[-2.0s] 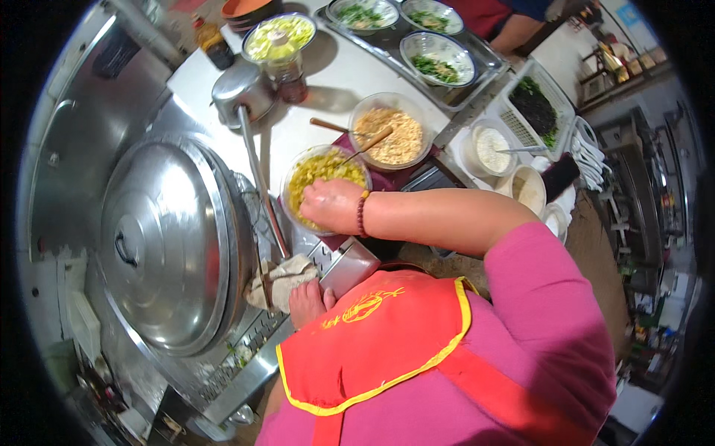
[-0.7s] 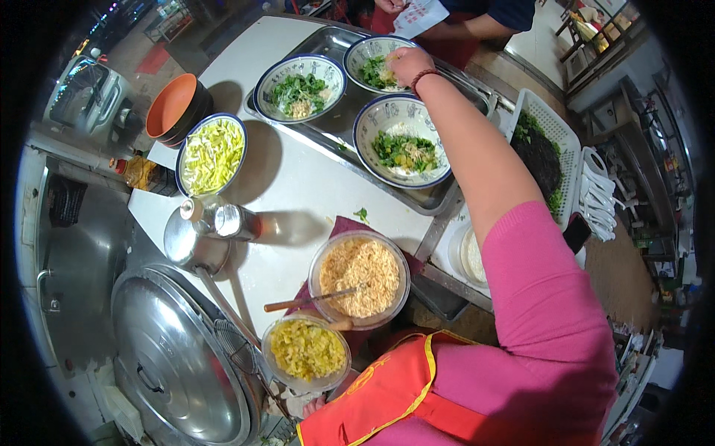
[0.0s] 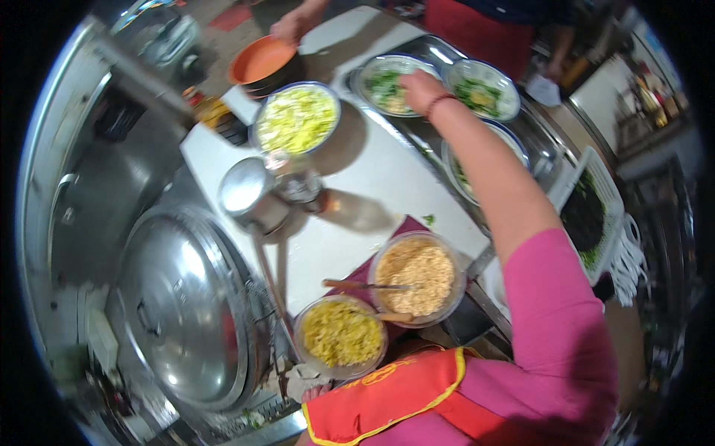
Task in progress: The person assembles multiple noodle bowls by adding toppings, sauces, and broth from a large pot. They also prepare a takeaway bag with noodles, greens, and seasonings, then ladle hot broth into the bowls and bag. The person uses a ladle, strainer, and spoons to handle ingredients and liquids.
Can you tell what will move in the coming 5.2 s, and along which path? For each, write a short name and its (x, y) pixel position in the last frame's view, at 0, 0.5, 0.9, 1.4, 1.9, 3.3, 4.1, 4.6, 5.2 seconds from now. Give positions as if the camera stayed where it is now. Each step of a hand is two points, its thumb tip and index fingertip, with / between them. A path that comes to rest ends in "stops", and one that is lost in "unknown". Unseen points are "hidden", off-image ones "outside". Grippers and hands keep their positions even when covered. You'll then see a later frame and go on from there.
dark sauce bottle with red cap: (217, 116) (217, 116) (226, 113) (205, 129) (495, 123) (487, 86) (286, 64) (221, 138) (233, 131)
left hand: (333, 397)/(329, 388) (342, 393)/(337, 384) (350, 395)/(339, 385) (350, 395)/(340, 386) (344, 390)/(333, 383) (339, 400)/(331, 391) (341, 393)/(339, 388) (356, 393)/(350, 392) (341, 376)/(337, 372)
right hand: (408, 88)/(404, 87) (173, 106)/(185, 74) (227, 119)/(238, 82) (193, 130)/(207, 110) (465, 108)/(475, 72) (502, 100)/(503, 81) (292, 59)/(292, 41) (239, 144)/(228, 118) (405, 144)/(415, 144)

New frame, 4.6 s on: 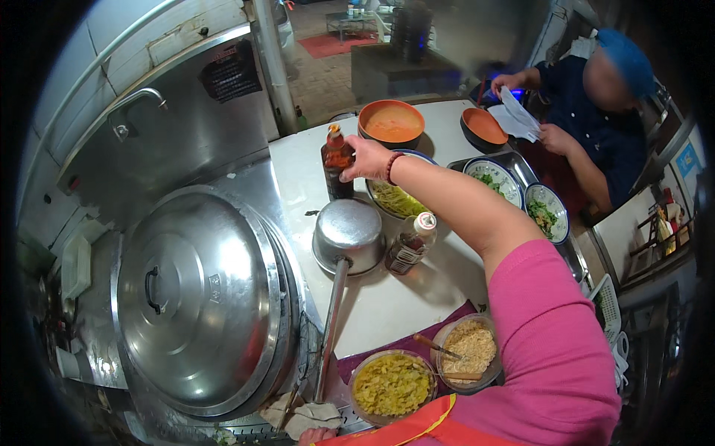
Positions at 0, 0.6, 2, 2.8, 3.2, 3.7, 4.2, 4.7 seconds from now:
dark sauce bottle with red cap: (338, 165) (356, 163) stops
large clump of dried seaweed: (592, 325) (592, 325) (601, 330) (572, 338) (580, 330) (594, 332) stops
piece of dried seaweed: hidden hidden hidden hidden (591, 301) (578, 259) (552, 250) (555, 250)
left hand: (344, 439)/(338, 437) (340, 420)/(337, 415) (590, 346)/(603, 331) (574, 336)/(570, 333) (599, 297)/(596, 294) (578, 242)/(577, 247) (551, 250)/(550, 251) (485, 247)/(475, 246)
right hand: (345, 179)/(341, 149) (497, 241)/(500, 243) (607, 326)/(610, 321) (573, 319)/(575, 308) (603, 306)/(602, 303) (594, 283)/(593, 283) (562, 273)/(568, 256) (547, 285)/(544, 291)

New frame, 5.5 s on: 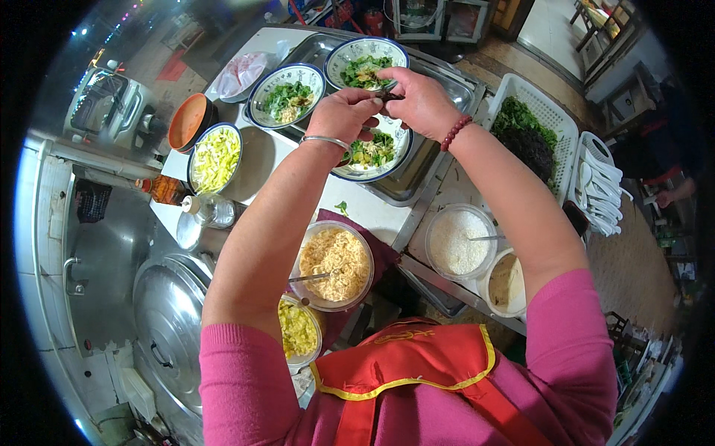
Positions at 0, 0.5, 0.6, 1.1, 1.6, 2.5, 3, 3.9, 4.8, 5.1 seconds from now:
large clump of dried seaweed: (527, 146) (527, 146) (527, 146) (511, 164) (514, 162) (526, 169) (510, 158) (531, 157) stops
piece of dried seaweed: (383, 96) (339, 82) (334, 72) (357, 74) stops
piece of dried seaweed: hidden hidden hidden hidden hidden (486, 109) (462, 125) (358, 66) (300, 93) (300, 93)
left hand: (377, 100)/(376, 97) (331, 78)/(336, 83) (333, 69)/(338, 71) (457, 145)/(463, 135) (503, 148)/(509, 143) (474, 105)/(475, 109) (465, 130)/(463, 129) (373, 70)/(370, 77) (284, 82)/(285, 71) (234, 156)/(238, 126)
right hand: (384, 102)/(381, 81) (362, 91)/(364, 89) (363, 62)/(371, 59) (508, 149)/(509, 138) (527, 147)/(518, 144) (530, 106)/(510, 112) (510, 134)/(510, 131) (506, 98)/(511, 96) (598, 197)/(595, 193) (603, 196)/(599, 191)

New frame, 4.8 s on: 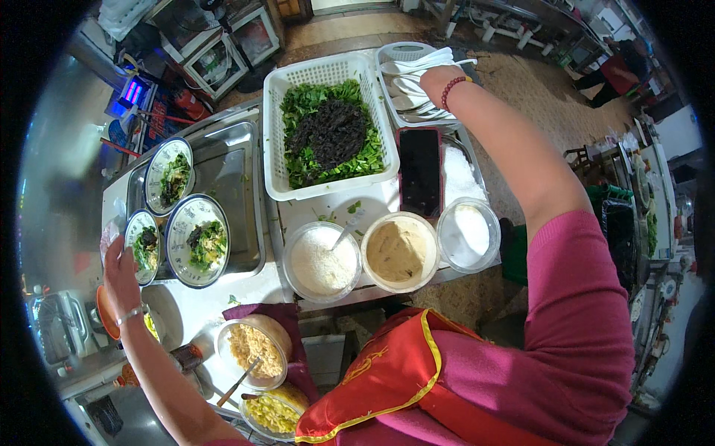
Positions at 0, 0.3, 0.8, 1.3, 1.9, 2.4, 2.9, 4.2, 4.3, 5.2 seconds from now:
white soup spoon: hidden hidden hidden (398, 38) (221, 227) stops
white soup spoon: hidden hidden hidden (400, 36) (195, 208) (193, 152) (187, 169) stops
white soup spoon: hidden hidden hidden (398, 38) (188, 210) (177, 128) (142, 150) (157, 236) stops
left hand: (125, 251)/(122, 239) (131, 337)/(118, 316) (203, 423)/(188, 410) (238, 445)/(220, 436) outside (357, 440)/(352, 440) (373, 429)/(366, 427) outside outside outside
right hand: (442, 93)/(437, 91) (445, 87)/(439, 86) (439, 80)/(435, 77) (430, 56)/(420, 45) (220, 202)/(220, 195) (202, 134)/(202, 132) (168, 146)/(173, 141) (154, 246)/(158, 237) (185, 357)/(184, 348) (327, 434)/(326, 424)

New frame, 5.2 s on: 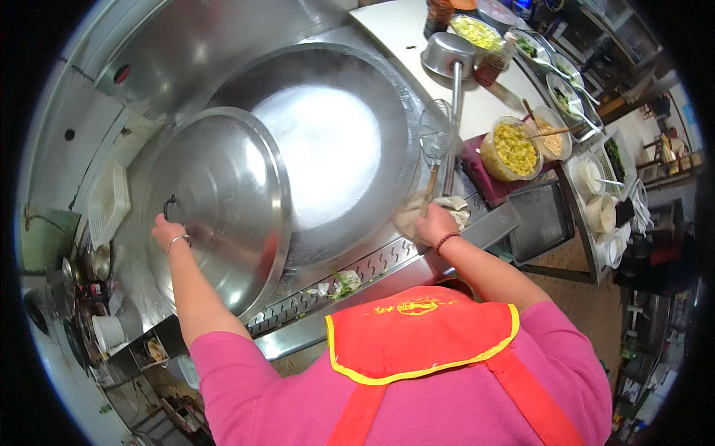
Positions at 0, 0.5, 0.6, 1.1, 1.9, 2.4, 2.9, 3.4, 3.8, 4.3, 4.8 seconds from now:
large steel wok lid: (214, 214) (177, 257) (174, 260) (180, 262) stops
wire skimmer with wooden handle: (436, 143) (426, 57) (393, 25) hidden hidden hidden hidden (350, 74) (355, 155) (319, 189) (356, 97)
left hand: (168, 221)/(162, 216) (202, 270)/(189, 264) (232, 292)/(220, 285) (293, 324)/(286, 319) (287, 318)/(288, 323) (285, 320)/(286, 321) stops
right hand: (420, 219)/(429, 215) (455, 157)/(455, 145) (435, 109)/(433, 102) outside outside (221, 46)/(230, 38) outside (399, 105)/(395, 103) (398, 172)/(396, 172) (373, 198)/(370, 198) (392, 127)/(391, 125)

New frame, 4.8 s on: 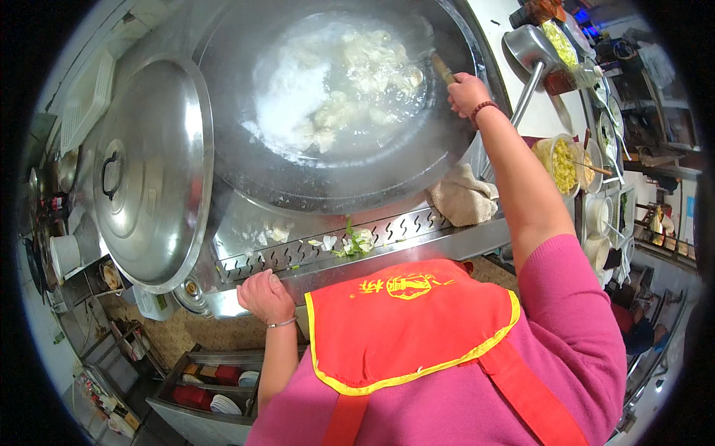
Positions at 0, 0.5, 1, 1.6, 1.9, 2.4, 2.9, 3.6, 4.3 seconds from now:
large steel wok lid: (151, 174) (151, 174) (151, 174) (151, 174) (151, 174) (158, 168) (170, 159) (308, 84) (338, 61)
wire skimmer with wooden handle: (422, 42) (338, 55) (359, 74) (387, 101) (430, 62) (493, 74) (501, 118) (486, 124) (486, 124)
left hand: (274, 276)/(270, 272) (275, 279)/(269, 275) (274, 278)/(269, 273) (246, 263)/(237, 256) (147, 206)/(134, 205) (116, 172)/(103, 182) (120, 171)/(110, 169) (262, 64)/(247, 58) (405, 244)/(390, 237)
right hand: (452, 88)/(450, 85) (383, 89)/(379, 88) (425, 58)/(423, 53) (418, 134)/(422, 144) (476, 146)/(474, 135) (511, 183)/(520, 164) (490, 204)/(499, 190) (520, 198)/(520, 195) (594, 90)/(591, 90)

